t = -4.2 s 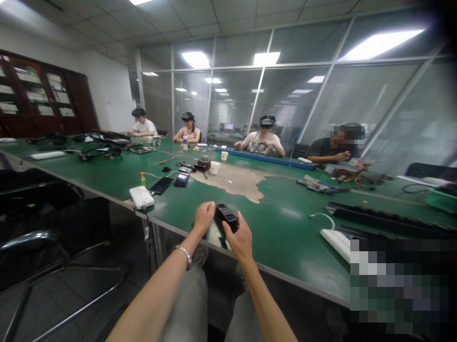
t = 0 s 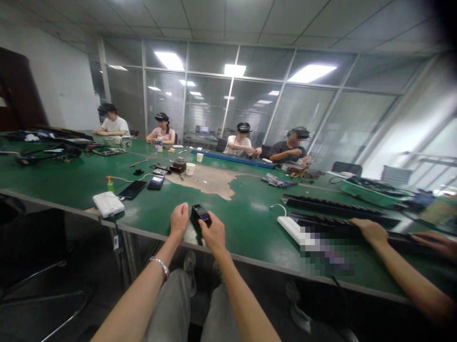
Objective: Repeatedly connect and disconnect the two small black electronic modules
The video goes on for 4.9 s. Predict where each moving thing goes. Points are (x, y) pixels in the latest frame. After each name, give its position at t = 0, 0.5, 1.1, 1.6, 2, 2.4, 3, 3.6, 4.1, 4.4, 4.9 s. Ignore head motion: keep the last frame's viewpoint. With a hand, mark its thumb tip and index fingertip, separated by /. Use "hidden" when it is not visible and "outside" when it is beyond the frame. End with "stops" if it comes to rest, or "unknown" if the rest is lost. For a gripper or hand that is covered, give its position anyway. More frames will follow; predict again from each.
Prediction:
black plastic device casing: (201, 216) (219, 209) (218, 214) (202, 209) (199, 216) (196, 216) (215, 211) (213, 216) (201, 206) (195, 213) (194, 216)
right hand: (202, 221)/(207, 212) (221, 212)/(227, 207) (221, 219)/(226, 211) (204, 211)/(208, 205) (200, 222)/(207, 210) (196, 221)/(201, 212) (216, 215)/(222, 208) (214, 223)/(221, 213) (201, 211)/(209, 203) (196, 216)/(201, 208) (193, 220)/(202, 209)

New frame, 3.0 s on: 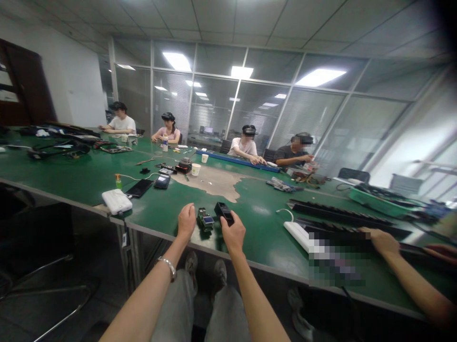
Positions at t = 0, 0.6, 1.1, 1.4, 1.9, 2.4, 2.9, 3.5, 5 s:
black plastic device casing: (224, 213) (221, 218) (210, 207) (203, 214) (203, 217) (210, 207) (222, 217) (216, 207) (213, 207)
right hand: (225, 217)/(230, 210) (222, 225)/(229, 215) (211, 212)/(218, 205) (205, 217)/(210, 209) (202, 221)/(210, 210) (214, 210)/(218, 203) (224, 222)/(230, 213) (217, 213)/(223, 205) (215, 211)/(219, 206)

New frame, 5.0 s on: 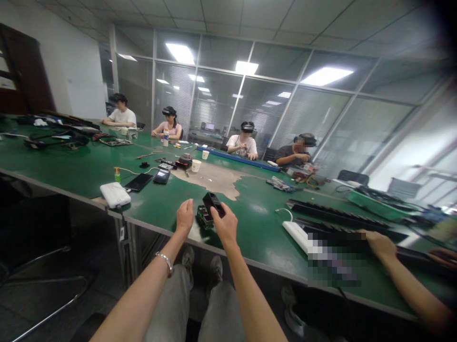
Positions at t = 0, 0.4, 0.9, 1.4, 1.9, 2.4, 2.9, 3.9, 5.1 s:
black plastic device casing: (214, 204) (221, 213) (222, 211) (209, 209) (204, 215) (205, 215) (220, 204) (226, 210) (207, 211)
right hand: (215, 209)/(219, 203) (222, 218)/(229, 210) (223, 214)/(227, 207) (209, 212)/(215, 204) (205, 222)/(211, 211) (206, 220)/(212, 209) (223, 209)/(227, 202) (228, 215)/(233, 208) (208, 218)/(211, 211)

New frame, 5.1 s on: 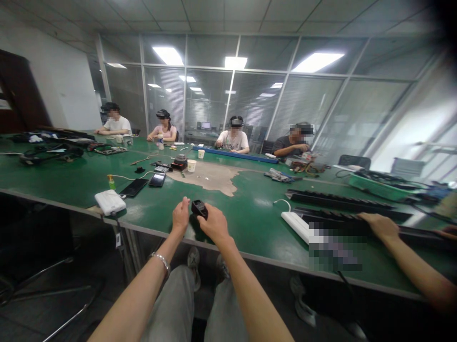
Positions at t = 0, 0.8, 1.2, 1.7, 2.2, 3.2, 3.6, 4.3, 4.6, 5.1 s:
black plastic device casing: (199, 209) (200, 206) (219, 209) (219, 211) (201, 209) (198, 214) (199, 213) (218, 213) (216, 213) (201, 206)
right hand: (200, 216)/(204, 209) (203, 210)/(205, 200) (221, 213)/(225, 204) (220, 214)/(225, 205) (204, 212)/(205, 204) (199, 222)/(206, 208) (198, 218)/(203, 206) (216, 217)/(226, 207) (216, 219)/(224, 208) (201, 210)/(206, 202)

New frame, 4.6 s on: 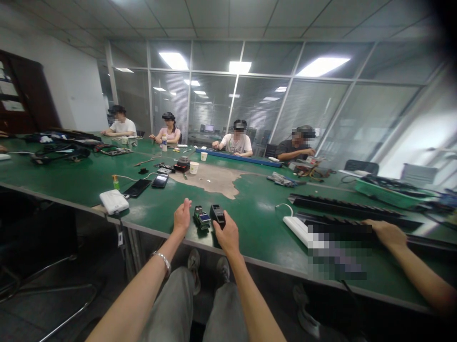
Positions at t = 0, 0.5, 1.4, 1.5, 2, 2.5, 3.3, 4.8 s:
black plastic device casing: (217, 216) (202, 208) (200, 214) (201, 212) (212, 207) (220, 211) (205, 206) (217, 212)
right hand: (217, 221)/(224, 210) (202, 212)/(207, 204) (200, 219)/(203, 208) (200, 217)/(204, 206) (215, 212)/(219, 206) (221, 215)/(226, 210) (207, 211)/(212, 203) (217, 216)/(225, 208)

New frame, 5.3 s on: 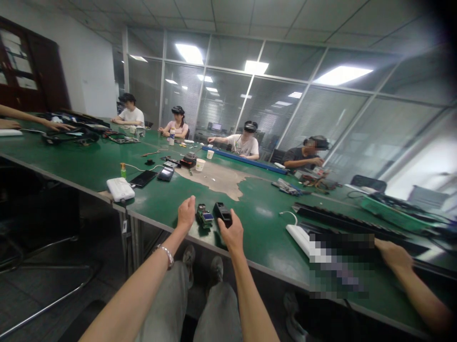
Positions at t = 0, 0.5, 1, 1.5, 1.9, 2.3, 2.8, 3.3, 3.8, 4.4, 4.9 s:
black plastic device casing: (222, 214) (220, 206) (204, 211) (202, 216) (204, 210) (221, 209) (220, 213) (209, 206) (202, 215) (206, 208) (225, 211)
right hand: (221, 220)/(230, 209) (221, 212)/(227, 205) (203, 217)/(207, 207) (200, 223)/(211, 209) (204, 216)/(211, 206) (222, 214)/(229, 206) (220, 220)/(228, 210) (212, 211)/(216, 203) (202, 223)/(207, 209) (208, 214)/(211, 206) (227, 215)/(231, 209)

